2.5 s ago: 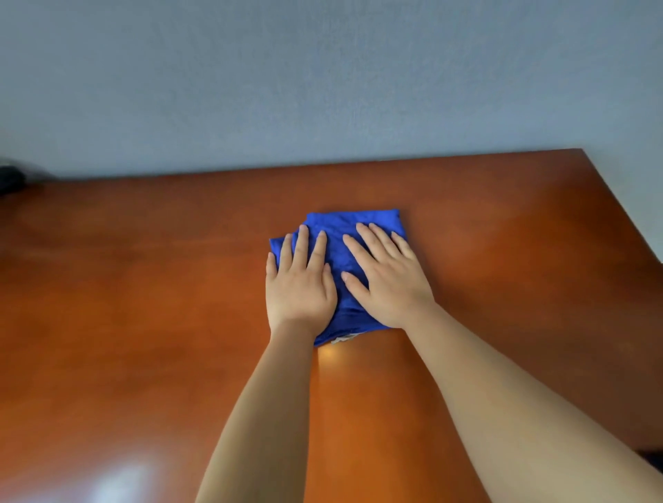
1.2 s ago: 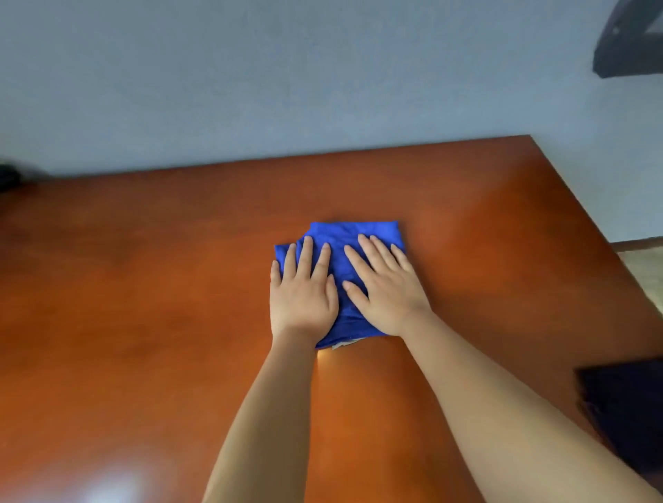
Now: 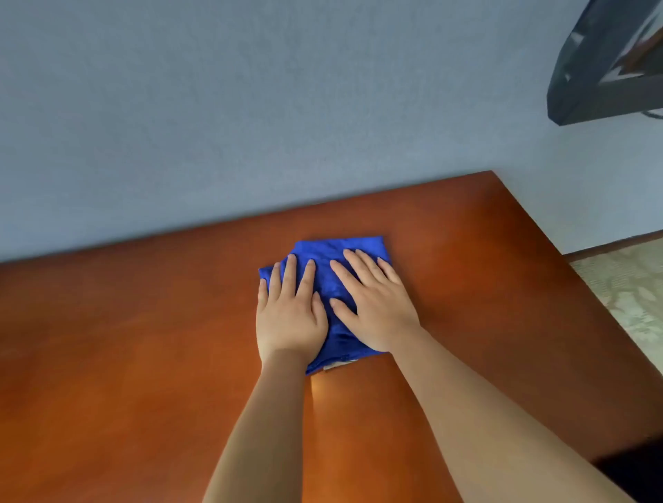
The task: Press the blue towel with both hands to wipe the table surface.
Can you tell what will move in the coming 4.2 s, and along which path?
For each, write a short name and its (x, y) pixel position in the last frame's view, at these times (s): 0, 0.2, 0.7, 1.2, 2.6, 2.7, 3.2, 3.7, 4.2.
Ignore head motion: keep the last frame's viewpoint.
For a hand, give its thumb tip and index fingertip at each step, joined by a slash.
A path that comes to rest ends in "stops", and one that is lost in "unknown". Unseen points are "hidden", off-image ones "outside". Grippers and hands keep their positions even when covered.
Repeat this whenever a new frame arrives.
blue towel: (327, 301) (316, 257) (310, 228) (321, 294) (315, 345) (316, 390) outside (323, 432) outside
left hand: (315, 293)/(308, 256) (304, 247)/(299, 219) (298, 215)/(294, 192) (307, 286)/(302, 251) (297, 341)/(292, 296) (301, 390)/(294, 336) outside/(304, 450) (304, 435)/(293, 372) outside/(408, 502)
right hand: (333, 296)/(336, 261) (322, 251)/(324, 221) (315, 220)/(319, 193) (326, 292)/(330, 255) (321, 343)/(326, 298) (324, 390)/(329, 336) outside/(348, 446) (332, 430)/(334, 372) outside

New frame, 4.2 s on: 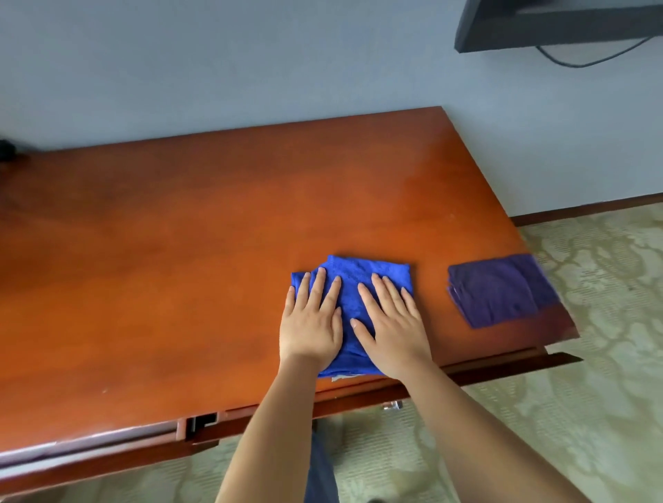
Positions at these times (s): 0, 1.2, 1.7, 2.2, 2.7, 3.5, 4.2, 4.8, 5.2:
blue towel: (349, 315) (342, 170) (349, 273) (347, 231) (342, 145) (366, 182) (414, 211) (402, 144) (404, 126)
left hand: (338, 306)/(335, 274) (332, 164)/(330, 146) (338, 265)/(333, 244) (337, 222)/(330, 201) (331, 138)/(327, 119) (356, 173)/(351, 154) (410, 200)/(397, 181) (392, 137)/(386, 119) (395, 116)/(389, 100)
right hand: (355, 318)/(364, 288) (347, 164)/(353, 150) (358, 271)/(362, 248) (354, 228)/(356, 211) (346, 137)/(349, 123) (372, 176)/(375, 161) (420, 207)/(418, 189) (409, 136)/(407, 123) (409, 121)/(410, 103)

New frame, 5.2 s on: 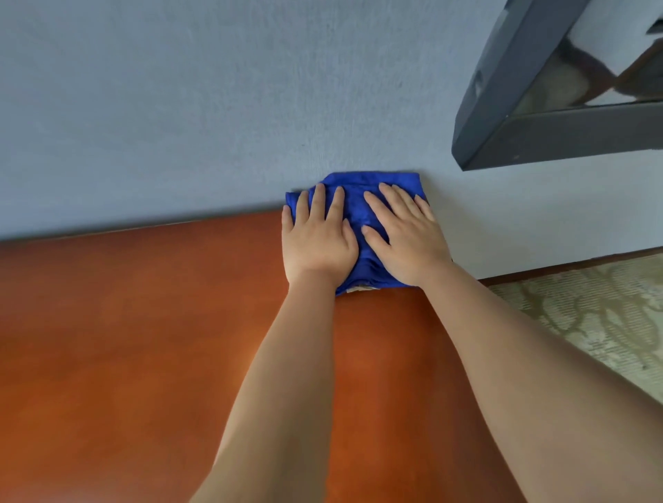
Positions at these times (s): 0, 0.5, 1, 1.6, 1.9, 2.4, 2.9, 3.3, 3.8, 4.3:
blue towel: (357, 230) (388, 328) (419, 471) (384, 279) (380, 243) (405, 377) outside outside outside outside
left hand: (341, 217)/(334, 184) (375, 320)/(366, 275) (413, 479)/(391, 396) (372, 270)/(363, 230) (369, 232)/(362, 197) (393, 369)/(383, 317) outside outside outside outside
right hand: (367, 225)/(370, 188) (403, 335)/(404, 281) (434, 475)/(433, 400) (400, 280)/(398, 232) (391, 241)/(397, 199) (419, 388)/(428, 323) outside outside outside outside

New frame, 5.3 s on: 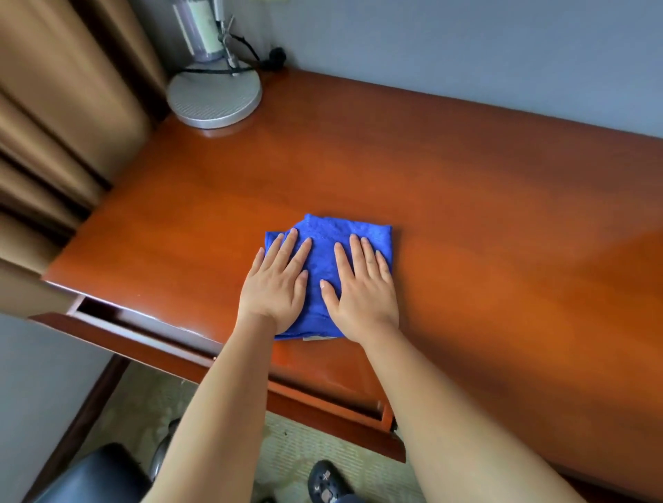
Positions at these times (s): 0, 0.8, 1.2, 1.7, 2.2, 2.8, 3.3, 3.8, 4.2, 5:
blue towel: (323, 277) (163, 233) (165, 175) (232, 189) (288, 208) (332, 109) (377, 162) (403, 279) (425, 246) (448, 122)
left hand: (304, 269)/(305, 237) (139, 231)/(138, 208) (145, 166)/(150, 149) (213, 180)/(220, 163) (273, 200)/(273, 179) (322, 99)/(324, 78) (369, 151)/(374, 130) (395, 267)/(400, 235) (418, 232)/(420, 204) (440, 111)/(443, 90)
right hand: (326, 278)/(342, 248) (162, 227)/(173, 199) (165, 169)/(183, 147) (233, 188)/(254, 163) (293, 207)/(306, 181) (336, 105)/(351, 81) (382, 158)/(403, 138) (411, 284)/(432, 265) (432, 247)/(450, 226) (456, 119)/(472, 96)

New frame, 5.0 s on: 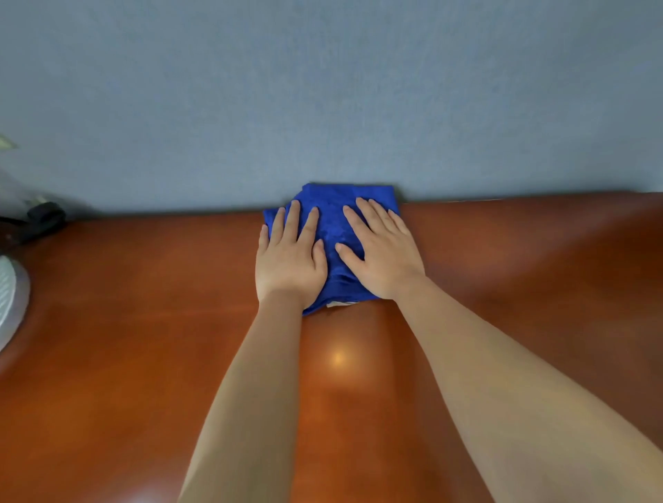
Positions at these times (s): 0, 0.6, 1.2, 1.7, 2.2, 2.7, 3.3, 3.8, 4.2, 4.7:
blue towel: (331, 246) (364, 252) (473, 467) outside (490, 360) (467, 250) (590, 462) (622, 497) (565, 356) (515, 230)
left hand: (317, 237)/(310, 204) (349, 245)/(343, 212) (474, 484)/(441, 400) outside/(505, 490) (491, 361)/(470, 300) (459, 240)/(451, 207) (603, 479)/(547, 403) outside/(580, 430) (576, 361)/(530, 306) (506, 224)/(494, 193)
right hand: (340, 242)/(350, 202) (372, 253)/(381, 214) (502, 486)/(487, 398) outside/(548, 489) (508, 361)/(503, 307) (487, 249)/(483, 213) (622, 476)/(591, 400) outside/(618, 428) (587, 356)/(560, 301) (540, 225)/(523, 194)

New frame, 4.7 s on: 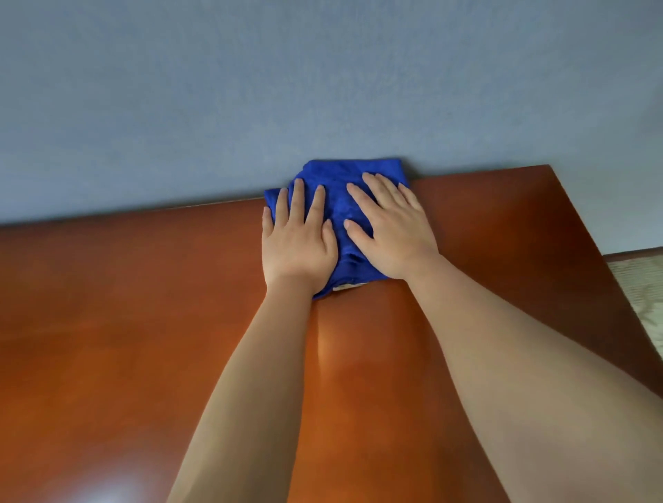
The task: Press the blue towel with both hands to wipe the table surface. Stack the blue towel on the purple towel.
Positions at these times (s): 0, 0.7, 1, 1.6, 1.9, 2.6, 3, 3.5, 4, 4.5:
blue towel: (338, 224) (409, 379) outside outside (461, 451) (476, 210) (512, 235) (580, 387) (649, 474) (655, 479)
left hand: (324, 219)/(316, 184) (401, 403)/(380, 338) outside/(411, 492) outside (465, 484)/(432, 402) (473, 203)/(464, 169) (514, 231)/(502, 195) (611, 412)/(557, 341) outside/(621, 477) outside
right hand: (349, 219)/(353, 183) (433, 402)/(431, 335) outside/(472, 485) outside (488, 472)/(480, 399) (495, 209)/(500, 169) (532, 237)/(538, 196) (617, 406)/(603, 336) outside outside

